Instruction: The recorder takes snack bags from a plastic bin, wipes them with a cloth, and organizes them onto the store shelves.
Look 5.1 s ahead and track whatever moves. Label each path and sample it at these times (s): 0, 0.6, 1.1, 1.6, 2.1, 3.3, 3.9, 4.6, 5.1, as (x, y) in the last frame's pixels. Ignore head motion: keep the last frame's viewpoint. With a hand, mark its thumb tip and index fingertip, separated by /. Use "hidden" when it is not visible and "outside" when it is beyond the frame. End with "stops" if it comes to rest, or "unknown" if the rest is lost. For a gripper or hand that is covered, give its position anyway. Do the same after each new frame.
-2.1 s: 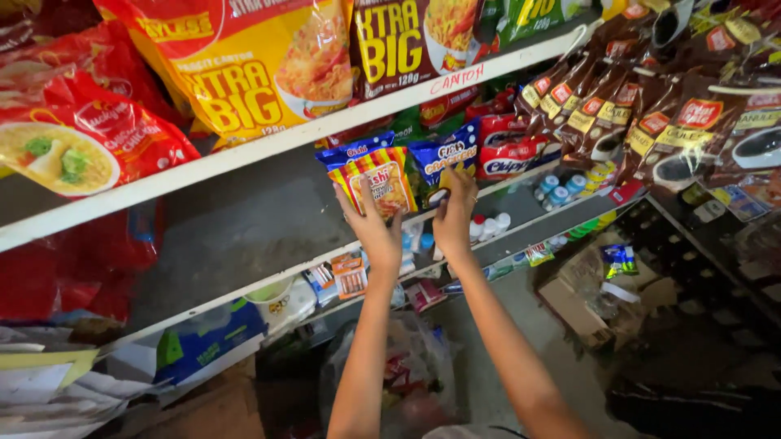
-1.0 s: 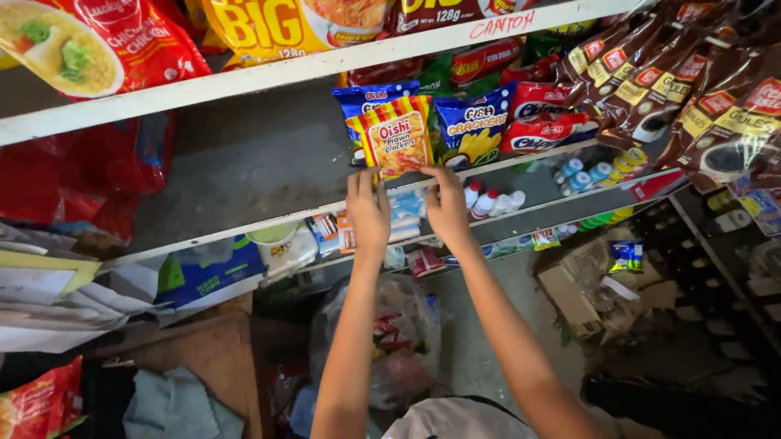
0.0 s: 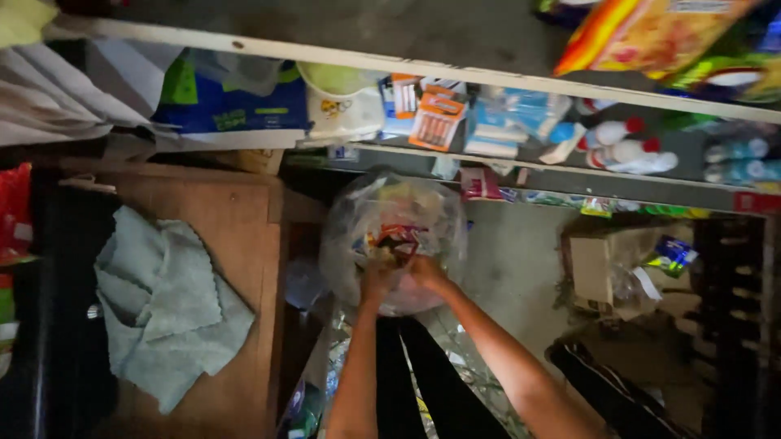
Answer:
yellow striped Oishi prawn crackers bag: hidden hidden (406, 272) (142, 366) outside (265, 389) (241, 342) outside outside
light blue-gray cloth: (168, 305) (168, 305) (168, 305) (168, 305) (126, 352) (351, 239) (359, 294) (170, 335) (121, 298)
left hand: (395, 264)/(389, 264) (380, 241)/(378, 242) (411, 291)/(374, 254) (165, 394)/(131, 347) outside (202, 416)/(258, 344) (273, 392)/(252, 329) outside outside
right hand: (408, 265)/(407, 265) (371, 241)/(371, 237) (410, 254)/(409, 253) (245, 263)/(234, 257) (168, 314)/(149, 281) (341, 298)/(340, 263) (370, 379)/(378, 336) outside/(160, 398) (99, 390)/(80, 361)

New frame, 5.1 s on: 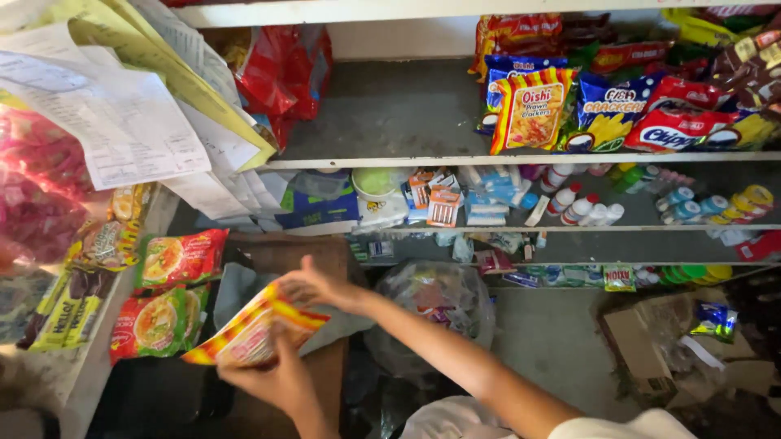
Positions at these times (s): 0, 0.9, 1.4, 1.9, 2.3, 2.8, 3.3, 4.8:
yellow striped Oishi prawn crackers bag: (535, 111) (535, 111) (535, 111) (522, 70) (520, 82) (484, 84) (447, 42) hidden
yellow striped Oishi prawn crackers bag: (256, 332) (498, 172) (495, 151) (510, 120) (506, 127) (474, 128) (442, 85) (466, 71)
blue Fish Crackers bag: (509, 76) (509, 76) (509, 76) (509, 76) (504, 64) (481, 65) hidden hidden
left hand: (275, 327)/(220, 342) (510, 160)/(501, 146) (522, 131)/(471, 85) (521, 117)/(479, 67) (518, 143)/(477, 81) (489, 135)/(466, 86) (453, 98)/(427, 49) (489, 76)/(442, 61)
right hand: (302, 267)/(278, 286) (527, 170)/(542, 142) (514, 131)/(552, 98) (535, 104)/(564, 80) (523, 122)/(545, 93) (486, 127)/(499, 94) (442, 94)/(455, 64) (529, 108)/(525, 101)

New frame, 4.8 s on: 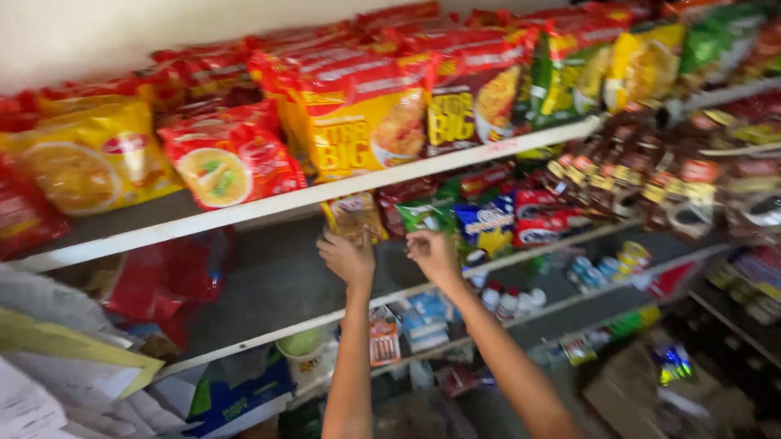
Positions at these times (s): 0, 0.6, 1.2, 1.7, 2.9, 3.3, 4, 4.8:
yellow striped Oishi prawn crackers bag: (355, 217) (325, 189) stops
orange Oishi snack bag: hidden hidden hidden hidden hidden hidden (385, 432) outside
blue Fish Crackers bag: (486, 228) (491, 212) (492, 208) (432, 206) stops
red Chippy snack bag: (545, 228) (541, 212) (536, 204) (485, 199) stops
left hand: (371, 227)/(325, 225) (481, 231)/(457, 222) (474, 227)/(453, 221) (412, 266)/(406, 266) outside (389, 434)/(382, 429) (390, 436)/(364, 420) outside
right hand: (415, 244)/(409, 240) (519, 235)/(520, 229) (527, 222)/(531, 219) (460, 265)/(462, 264) outside outside (388, 423)/(392, 417) outside

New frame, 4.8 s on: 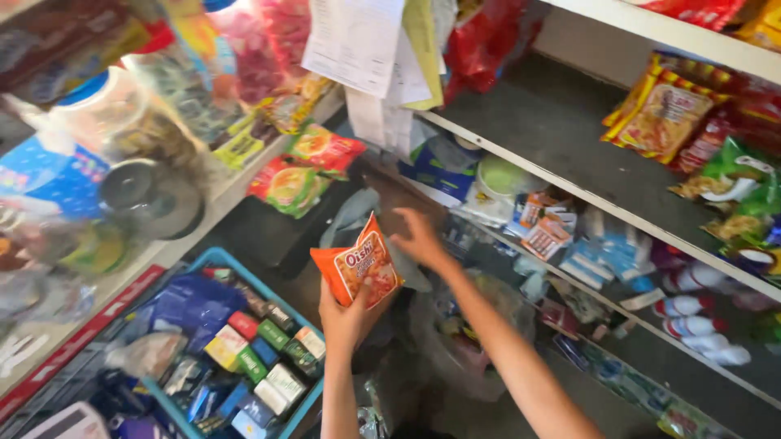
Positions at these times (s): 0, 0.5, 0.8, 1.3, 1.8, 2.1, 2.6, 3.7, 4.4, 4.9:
light blue-gray cloth: (356, 219) (484, 254) (574, 278) (583, 299) (563, 301) (535, 306) (488, 289) (366, 264) stops
orange Oishi snack bag: (359, 267) (413, 267) (515, 301) (534, 294) (535, 288) (534, 302) (499, 298) (604, 254) (752, 147) (717, 139)
left hand: (369, 280)/(341, 262) (419, 278)/(402, 255) (509, 326)/(517, 305) (518, 289)/(524, 279) (479, 272)/(503, 268) (505, 296)/(489, 282) (483, 307)/(497, 300) (547, 283)/(509, 219) (664, 185)/(656, 133) (661, 144)/(662, 137)
right hand: (392, 239)/(396, 209) (482, 249)/(492, 234) (519, 264)/(521, 250) (571, 313)/(621, 268) (585, 324)/(591, 309) (576, 332)/(571, 297) (515, 301)/(534, 285) (549, 266)/(568, 233) (707, 196)/(732, 188) (657, 199)/(675, 182)

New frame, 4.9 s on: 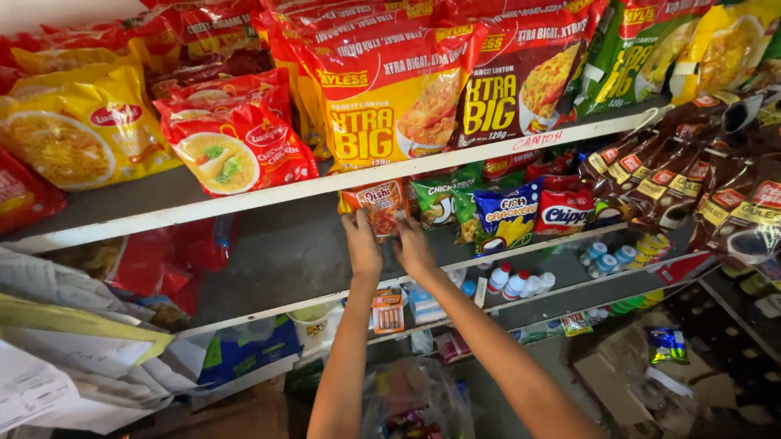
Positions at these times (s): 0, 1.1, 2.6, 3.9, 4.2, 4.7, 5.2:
light blue-gray cloth: outside outside outside outside (361, 389) (371, 371) (433, 381)
pink snack bag: hidden hidden outside outside outside (429, 438) (367, 387)
left hand: (362, 214)/(359, 207) (349, 297)/(335, 287) outside outside outside (362, 423)/(371, 395) (361, 399)/(373, 381)
right hand: (398, 242)/(397, 223) (412, 285)/(410, 281) (453, 435)/(454, 428) outside (367, 396)/(351, 375) (364, 400)/(358, 370) (436, 391)/(439, 342)

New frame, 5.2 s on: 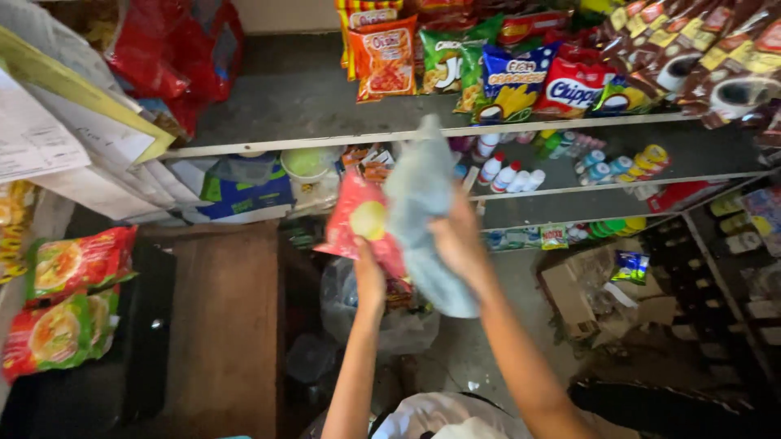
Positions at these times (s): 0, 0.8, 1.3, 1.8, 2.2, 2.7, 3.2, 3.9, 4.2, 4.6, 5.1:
light blue-gray cloth: (427, 217) (462, 221) (432, 248) (455, 214) (417, 214) (340, 241) (285, 259) (194, 289) hidden hidden hidden
pink snack bag: (366, 228) (368, 235) (405, 249) (412, 240) (403, 284) (263, 252) (178, 295) (321, 63) (303, 33) (296, 10) (308, 18)
left hand: (360, 233)/(371, 227) (335, 243)/(357, 223) (401, 253)/(422, 255) (436, 270)/(409, 213) (402, 239)/(398, 223) (244, 270)/(266, 243) (217, 308)/(173, 324) (326, 103)/(281, 56) (308, 68)/(266, 43) (295, 43)/(258, 13) (302, 38)/(283, 6)
right hand: (430, 218)/(440, 181) (478, 243)/(489, 221) (422, 258)/(436, 228) (471, 197)/(487, 183) (407, 230)/(428, 180) (348, 265)/(352, 239) (258, 244)/(243, 246) (339, 86)/(341, 53) (318, 47)/(331, 25) (309, 45)/(313, 17) (308, 58)/(294, 17)

